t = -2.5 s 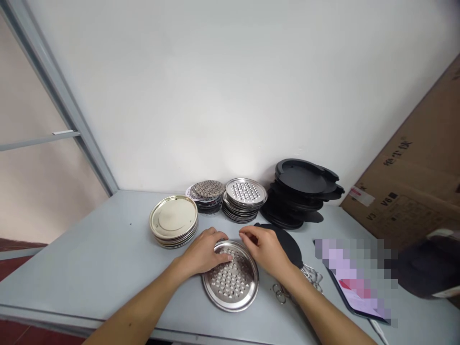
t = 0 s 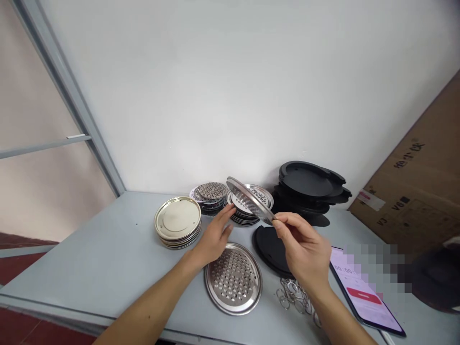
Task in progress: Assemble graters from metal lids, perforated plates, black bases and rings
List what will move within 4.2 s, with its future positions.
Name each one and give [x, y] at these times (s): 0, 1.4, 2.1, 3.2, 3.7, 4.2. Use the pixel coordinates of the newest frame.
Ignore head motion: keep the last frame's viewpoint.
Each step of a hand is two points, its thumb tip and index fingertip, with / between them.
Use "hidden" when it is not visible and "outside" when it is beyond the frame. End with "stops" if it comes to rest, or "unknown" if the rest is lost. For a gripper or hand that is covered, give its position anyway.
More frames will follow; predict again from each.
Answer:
perforated steel grater plate: [251, 200] [231, 272] [233, 277] [236, 276] [235, 274] [235, 279]
left hand: [234, 225]/[237, 209] [223, 251]/[224, 244] [224, 257]/[225, 249] [253, 294]/[250, 245] [255, 295]/[249, 247] [241, 253]/[244, 244]
right hand: [277, 224]/[275, 222] [244, 254]/[246, 250] [264, 269]/[253, 262] [260, 245]/[262, 248] [258, 248]/[257, 243] [255, 246]/[254, 245]

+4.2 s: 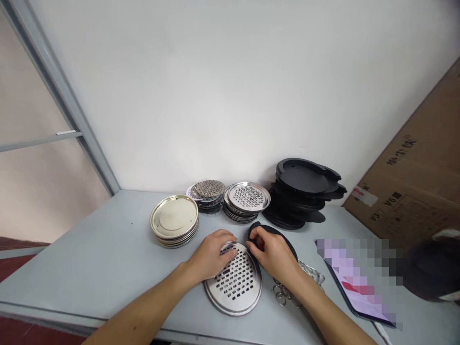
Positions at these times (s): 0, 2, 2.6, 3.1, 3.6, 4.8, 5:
perforated steel grater plate: [233, 277] [234, 283] [290, 286] [262, 252] [246, 256] [236, 252] [235, 252]
black round plastic base: [273, 245] [231, 238] [227, 241] [226, 255] [232, 262] [231, 257] [230, 257]
left hand: [239, 251]/[241, 242] [215, 214]/[218, 209] [212, 215]/[218, 217] [221, 222]/[227, 225] [233, 243]/[233, 230] [227, 242]/[231, 226] [227, 241]/[230, 229]

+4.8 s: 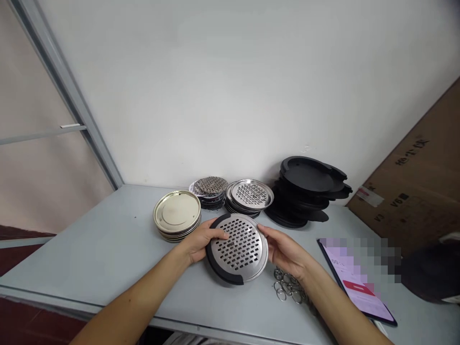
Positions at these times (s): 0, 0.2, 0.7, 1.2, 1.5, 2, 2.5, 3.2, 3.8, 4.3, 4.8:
perforated steel grater plate: [239, 247] [238, 247] [237, 248] [237, 248] [239, 248] [245, 272] [239, 267] stops
black round plastic base: [233, 252] [232, 252] [232, 252] [233, 252] [235, 252] [245, 281] [239, 275] [236, 273] stops
left hand: [229, 237]/[233, 222] [230, 237]/[233, 224] [232, 238]/[233, 226] [232, 237]/[233, 225] [234, 237]/[235, 224] [238, 243]/[237, 231] [235, 241]/[235, 240] [232, 236]/[229, 237] [244, 245]/[246, 246] [283, 294]/[278, 287] [271, 290]/[276, 291]
right hand: [257, 226]/[247, 228] [257, 227]/[247, 228] [256, 228]/[247, 230] [256, 227]/[246, 231] [257, 226]/[247, 230] [242, 232]/[243, 242] [245, 235]/[244, 240] [280, 256]/[274, 253] [267, 249]/[263, 247] [273, 255]/[266, 254] [272, 250]/[267, 251]

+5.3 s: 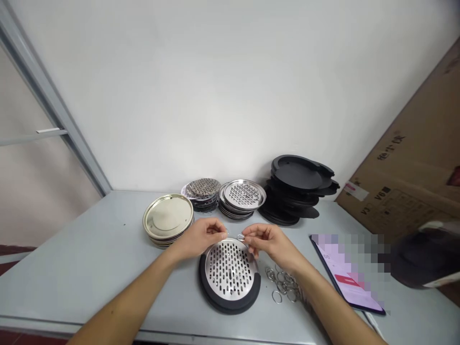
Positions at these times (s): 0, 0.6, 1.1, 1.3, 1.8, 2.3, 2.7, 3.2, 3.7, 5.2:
metal ring clip: [240, 238] [231, 240] [231, 238] [232, 237] [236, 234] [234, 240] [233, 243] [230, 236] [231, 240] [234, 237]
left hand: [227, 234]/[226, 236] [230, 238]/[229, 245] [233, 237]/[230, 247] [233, 237]/[232, 245] [231, 239]/[229, 241] [230, 240]/[234, 242] [228, 241]/[233, 244] [227, 231]/[229, 236] [235, 253]/[236, 237] [231, 239]/[236, 235]
right hand: [245, 239]/[244, 236] [236, 248]/[227, 240] [237, 248]/[227, 240] [240, 247]/[230, 240] [242, 241]/[234, 235] [239, 245]/[233, 247] [237, 244]/[232, 257] [236, 240]/[232, 248] [234, 241]/[233, 249] [235, 240]/[235, 244]

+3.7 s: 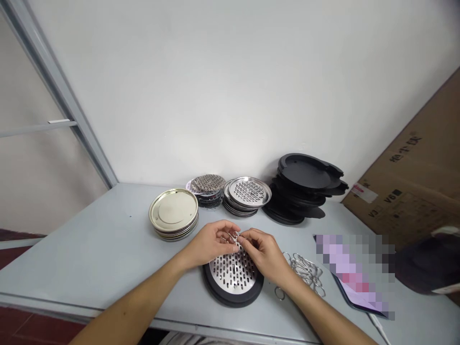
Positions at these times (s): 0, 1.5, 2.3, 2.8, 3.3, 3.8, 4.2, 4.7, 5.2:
perforated steel grater plate: [233, 266] [233, 266] [233, 266] [233, 266] [234, 264] [233, 249] [235, 254] hidden hidden
black round plastic base: [233, 272] [233, 272] [233, 272] [233, 272] [234, 271] [229, 256] [226, 258] [235, 271] [235, 276]
metal ring clip: [236, 236] [239, 232] [238, 229] [240, 231] [239, 231] [247, 226] [254, 220] [251, 221] [245, 229]
left hand: [240, 248]/[241, 232] [237, 234]/[241, 231] [234, 230]/[238, 230] [230, 227]/[232, 228] [226, 227]/[221, 239] [218, 210]/[225, 217] [228, 219]/[233, 215] [247, 247]/[244, 226] [243, 252]/[235, 236]
right hand: [239, 237]/[238, 245] [240, 236]/[240, 240] [240, 239]/[237, 225] [242, 233]/[244, 242] [241, 234]/[244, 246] [248, 228]/[246, 233] [253, 221]/[252, 226] [255, 220]/[249, 227] [246, 227]/[242, 235]

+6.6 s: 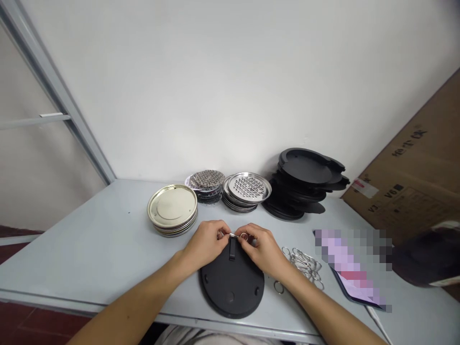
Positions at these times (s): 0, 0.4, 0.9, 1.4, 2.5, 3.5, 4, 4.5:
left hand: [229, 234]/[232, 236] [227, 235]/[233, 236] [225, 237]/[231, 239] [226, 240]/[232, 241] [230, 238]/[239, 240] [232, 232]/[241, 231] [236, 227]/[240, 227] [234, 224]/[237, 231]
right hand: [242, 239]/[235, 239] [243, 239]/[236, 240] [243, 241]/[236, 243] [243, 243]/[236, 245] [245, 242]/[245, 249] [242, 229]/[239, 224] [241, 231]/[236, 218] [242, 232]/[236, 220]

